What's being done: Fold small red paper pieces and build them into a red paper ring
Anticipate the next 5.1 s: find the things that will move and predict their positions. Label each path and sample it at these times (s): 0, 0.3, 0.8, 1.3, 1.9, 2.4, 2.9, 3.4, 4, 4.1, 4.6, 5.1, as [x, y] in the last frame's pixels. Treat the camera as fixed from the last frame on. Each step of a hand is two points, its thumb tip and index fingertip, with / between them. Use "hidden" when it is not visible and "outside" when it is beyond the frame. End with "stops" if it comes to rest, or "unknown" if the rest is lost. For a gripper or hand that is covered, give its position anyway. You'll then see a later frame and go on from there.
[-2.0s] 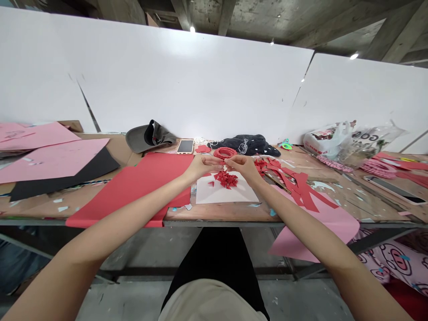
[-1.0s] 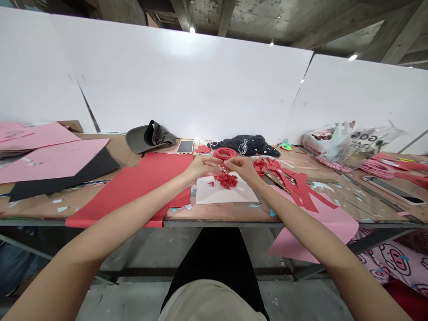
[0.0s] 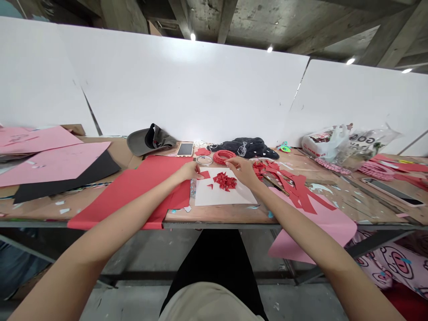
small folded red paper piece: [226, 163] [226, 164] [224, 165] [220, 167] [220, 168] [220, 169] [220, 167] [219, 166] [221, 172] [221, 173] [220, 166] [221, 167]
right hand: [228, 163]/[224, 164] [228, 164]/[225, 165] [226, 167]/[222, 167] [223, 170]/[222, 169] [220, 172]/[222, 172] [220, 174]/[221, 174] [224, 168]/[223, 167] [225, 167]/[219, 167] [222, 173]/[223, 176] [222, 172]/[223, 176] [220, 171]/[220, 166] [222, 169]/[222, 169]

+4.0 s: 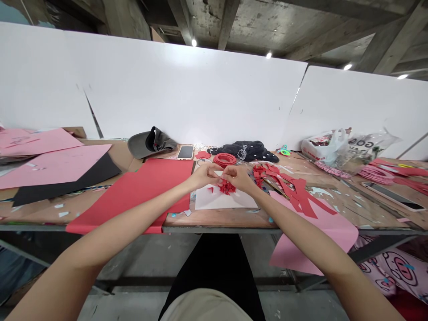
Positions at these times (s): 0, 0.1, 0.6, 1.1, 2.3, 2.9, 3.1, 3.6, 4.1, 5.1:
small folded red paper piece: [221, 176] [221, 176] [221, 170] [221, 170] [221, 172] [223, 172] [222, 172] [218, 168] [225, 167] [221, 172]
left hand: [224, 182]/[224, 172] [224, 182]/[225, 173] [221, 172]/[221, 169] [222, 174]/[222, 174] [222, 170]/[223, 172] [225, 172]/[223, 175] [225, 173]/[223, 176] [221, 170]/[218, 174] [224, 172]/[221, 173] [225, 177]/[222, 179]
right hand: [222, 177]/[223, 179] [222, 175]/[223, 179] [221, 175]/[220, 169] [222, 172]/[223, 172] [227, 176]/[220, 178] [221, 177]/[221, 178] [222, 177]/[222, 178] [221, 182]/[217, 168] [227, 167]/[228, 170] [223, 171]/[226, 174]

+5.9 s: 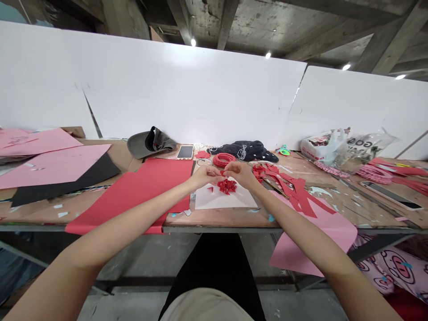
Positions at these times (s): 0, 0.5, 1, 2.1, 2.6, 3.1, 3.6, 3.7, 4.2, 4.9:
left hand: [226, 179]/[223, 180] [221, 172]/[222, 171] [223, 170]/[221, 171] [223, 174]/[224, 174] [222, 172]/[223, 171] [225, 174]/[223, 177] [223, 174]/[220, 173] [222, 173]/[218, 171] stops
right hand: [222, 173]/[225, 174] [226, 165]/[224, 166] [226, 166]/[225, 169] [226, 169]/[223, 173] [229, 170]/[222, 176] [222, 170]/[222, 176] stops

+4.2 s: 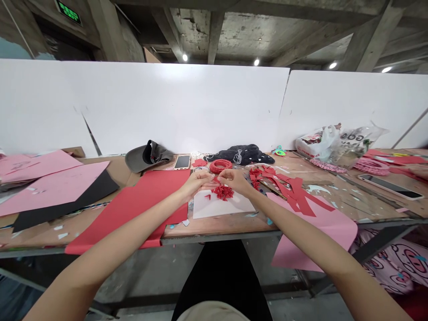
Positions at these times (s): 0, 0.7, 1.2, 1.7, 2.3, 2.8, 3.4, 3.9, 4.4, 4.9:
small folded red paper piece: [216, 177] [217, 176] [216, 177] [217, 177] [215, 178] [217, 180] [216, 180] [221, 170] [221, 172] [216, 177]
left hand: [215, 177]/[215, 178] [216, 178]/[216, 177] [216, 178]/[215, 176] [215, 177]/[217, 177] [217, 183]/[218, 175] [216, 181]/[216, 179] [220, 185]/[219, 177] [207, 180]/[204, 180] [203, 185]/[196, 181] [217, 178]/[217, 181]
right hand: [217, 179]/[219, 181] [218, 178]/[219, 177] [217, 178]/[217, 177] [219, 179]/[219, 179] [217, 180]/[218, 176] [220, 179]/[214, 179] [217, 181]/[218, 184] [223, 171]/[221, 172] [223, 172]/[221, 175] [218, 181]/[219, 180]

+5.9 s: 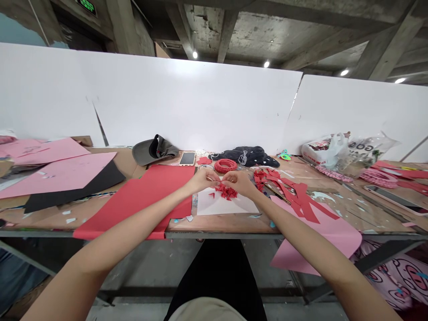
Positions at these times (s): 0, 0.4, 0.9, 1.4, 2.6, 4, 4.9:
left hand: [223, 185]/[221, 184] [223, 178]/[222, 178] [220, 176]/[221, 174] [219, 178]/[222, 173] [215, 189]/[234, 171] [218, 184]/[237, 173] [222, 179]/[221, 174]
right hand: [223, 183]/[223, 184] [223, 178]/[224, 176] [224, 177]/[219, 178] [224, 178]/[218, 180] [224, 192]/[223, 192] [223, 185]/[224, 186] [223, 180]/[222, 173]

